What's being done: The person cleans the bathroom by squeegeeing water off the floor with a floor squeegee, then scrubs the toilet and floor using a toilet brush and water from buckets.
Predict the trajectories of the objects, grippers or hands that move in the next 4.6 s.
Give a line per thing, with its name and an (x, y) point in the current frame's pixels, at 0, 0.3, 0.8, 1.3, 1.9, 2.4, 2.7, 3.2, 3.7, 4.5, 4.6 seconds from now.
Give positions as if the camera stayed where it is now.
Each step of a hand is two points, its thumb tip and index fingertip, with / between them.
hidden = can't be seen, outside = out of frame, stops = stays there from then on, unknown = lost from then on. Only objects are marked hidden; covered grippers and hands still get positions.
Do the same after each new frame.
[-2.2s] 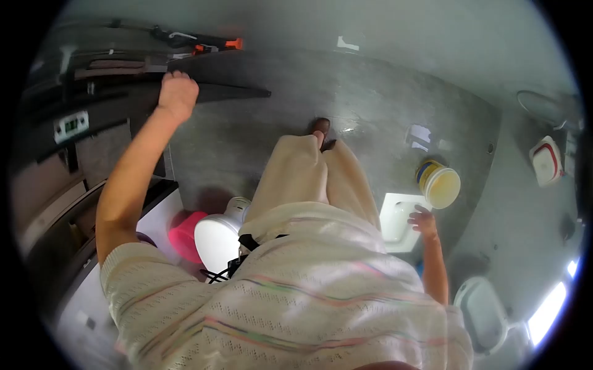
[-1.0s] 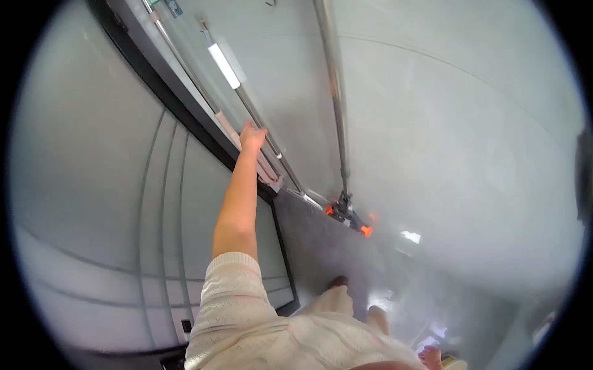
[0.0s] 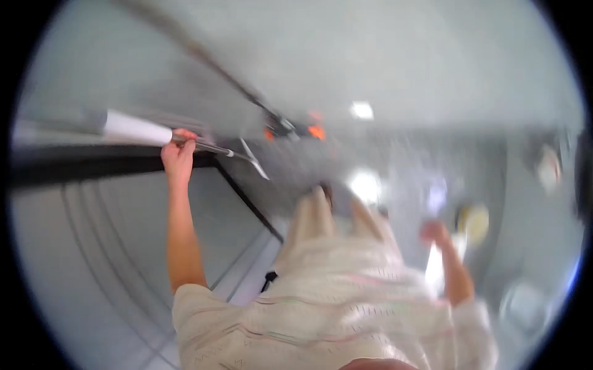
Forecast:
floor squeegee with white grip: (199, 146) (319, 191) (375, 230) (431, 266) (437, 268) (394, 262) (434, 304) (442, 314) (379, 275) (429, 229) (452, 240)
left hand: (193, 140)/(194, 136) (356, 200)/(361, 197) (404, 240)/(407, 238) (448, 281)/(448, 282) (457, 285)/(457, 285) (432, 281)/(434, 281) (456, 315)/(454, 317) (464, 320)/(463, 321) (464, 298)/(454, 308) (507, 296)/(505, 299) (518, 295)/(516, 298)
right hand: (427, 252)/(423, 246) (410, 206)/(394, 208) (442, 269)/(433, 256) (468, 316)/(465, 304) (473, 318)/(472, 306) (462, 317)/(456, 304) (474, 343)/(472, 334) (484, 342)/(479, 336) (461, 321)/(459, 319) (453, 262)/(455, 260) (475, 272)/(475, 273)

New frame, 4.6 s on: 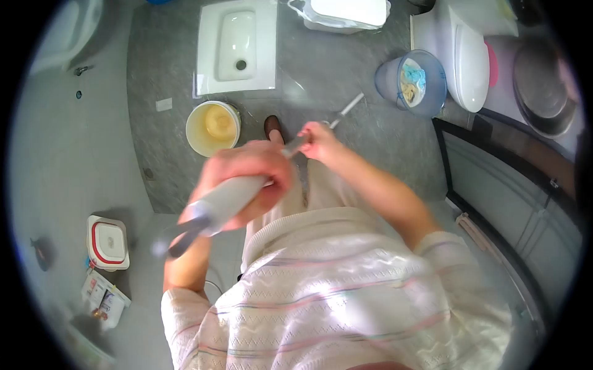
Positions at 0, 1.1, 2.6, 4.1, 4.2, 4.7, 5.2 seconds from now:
floor squeegee with white grip: (304, 139) (187, 104) (275, 88) (461, 118) (469, 110) (448, 53) (442, 84)
translucent blue bucket with cloths: (411, 83) (411, 83) (412, 92) (434, 154) stops
left hand: (269, 196)/(279, 188) (131, 174)/(123, 167) (234, 120)/(215, 115) (505, 190)/(503, 176) (510, 177)/(509, 166) (458, 71)/(456, 74) (476, 137)/(456, 129)
right hand: (303, 127)/(304, 126) (207, 96)/(208, 96) (413, 123)/(414, 119) (416, 101)/(415, 111) (428, 95)/(428, 101) (427, 50)/(429, 53) (421, 88)/(422, 92)

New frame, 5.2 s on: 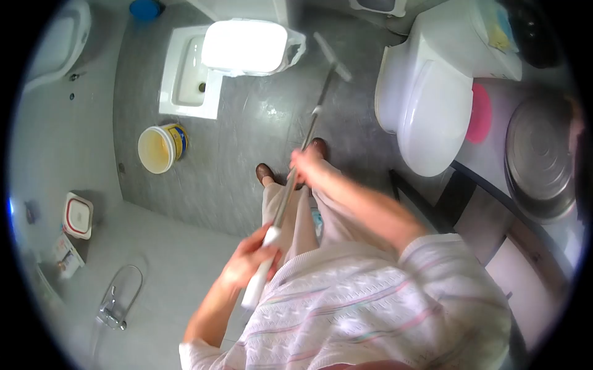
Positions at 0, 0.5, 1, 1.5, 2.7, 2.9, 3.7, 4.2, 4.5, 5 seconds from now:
floor squeegee with white grip: (302, 155) (278, 182) (255, 168) (102, 161) (120, 188) (125, 186) (102, 162) (148, 85) (129, 136) (141, 151)
left hand: (276, 247)/(276, 223) (253, 273)/(255, 253) (191, 226)/(197, 195) (69, 211)/(68, 201) (90, 234)/(86, 224) (90, 229)/(86, 220) (82, 219)/(80, 211) (123, 137)/(131, 134) (103, 203)/(116, 194) (118, 208)/(130, 202)
right hand: (294, 153)/(293, 158) (271, 186)/(273, 192) (277, 155)/(277, 159) (126, 148)/(125, 148) (150, 170)/(151, 172) (157, 170)/(158, 170) (123, 144)/(124, 146) (169, 77)/(170, 77) (144, 136)/(146, 138) (155, 142)/(157, 143)

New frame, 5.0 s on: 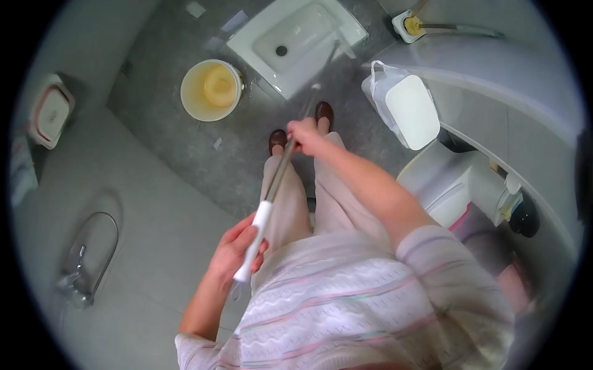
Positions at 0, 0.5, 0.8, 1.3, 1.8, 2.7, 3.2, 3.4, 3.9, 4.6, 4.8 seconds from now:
floor squeegee with white grip: (292, 143) (289, 229) (384, 214) (373, 224) (367, 247) (208, 227) (234, 260) (228, 273) (230, 252) (254, 202) (290, 156)
yellow and white bucket: (212, 90) (212, 90) (212, 90) (212, 90) (212, 90) (212, 90) (212, 90) (171, 234) (153, 260) (166, 161) (166, 161)
left hand: (256, 226)/(261, 214) (232, 303)/(234, 289) (350, 257)/(349, 247) (344, 286)/(338, 275) (344, 293)/(340, 279) (195, 322)/(194, 286) (256, 342)/(246, 314) (264, 346)/(248, 322) (245, 289)/(234, 272) (260, 190)/(259, 189) (304, 143)/(305, 141)
right hand: (288, 127)/(289, 130) (280, 211)/(278, 217) (374, 201)/(373, 204) (356, 216)/(355, 220) (355, 231)/(352, 232) (210, 196)/(212, 203) (230, 245)/(237, 247) (224, 260)/(230, 262) (240, 252)/(248, 258) (270, 214)/(272, 210) (325, 180)/(326, 176)

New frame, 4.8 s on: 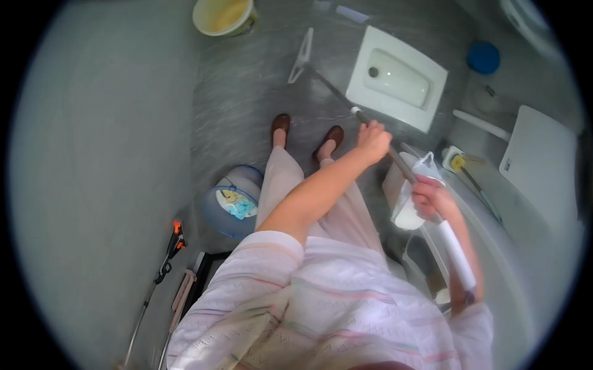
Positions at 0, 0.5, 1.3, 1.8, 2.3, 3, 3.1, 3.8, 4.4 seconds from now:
floor squeegee with white grip: (382, 142) (378, 150) (417, 80) (406, 62) (403, 54) (212, 65) (213, 55) (246, 9) (347, 49)
yellow and white bucket: (224, 15) (224, 15) (224, 15) (223, 26) (222, 91) (229, 146) stops
left hand: (385, 145)/(385, 144) (372, 151)/(374, 150) (263, 56)/(260, 59) (225, 33)/(226, 36) (234, 119)/(235, 117) (233, 100)/(215, 91) (233, 63)/(217, 51) (262, 14)/(264, 14) (363, 67)/(366, 69)
right hand: (415, 186)/(416, 184) (413, 193)/(406, 190) (471, 141)/(465, 137) (486, 105)/(475, 107) (484, 89)/(473, 92) (242, 29)/(255, 35) (214, 17)/(229, 25) outside/(265, 2) (418, 129)/(412, 105)

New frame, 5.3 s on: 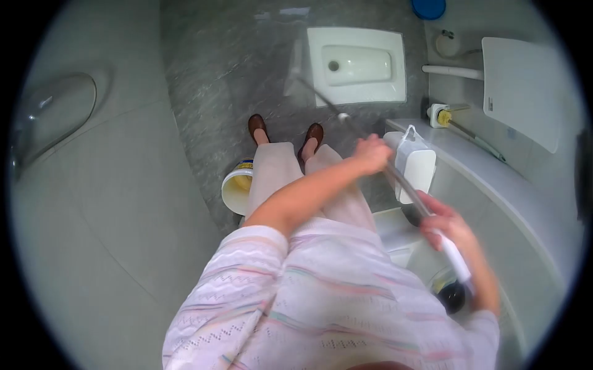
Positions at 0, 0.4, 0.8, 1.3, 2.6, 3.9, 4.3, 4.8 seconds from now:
floor squeegee with white grip: (375, 155) (333, 125) (196, 114) outside outside outside (205, 16) (374, 85)
left hand: (380, 163)/(384, 161) (346, 129)/(351, 124) (216, 110)/(219, 105) outside outside (271, 6)/(274, 6) (215, 37)/(218, 37) (368, 105)/(371, 105)
right hand: (428, 227)/(420, 195) (431, 221)/(411, 169) (205, 85)/(205, 87) unknown

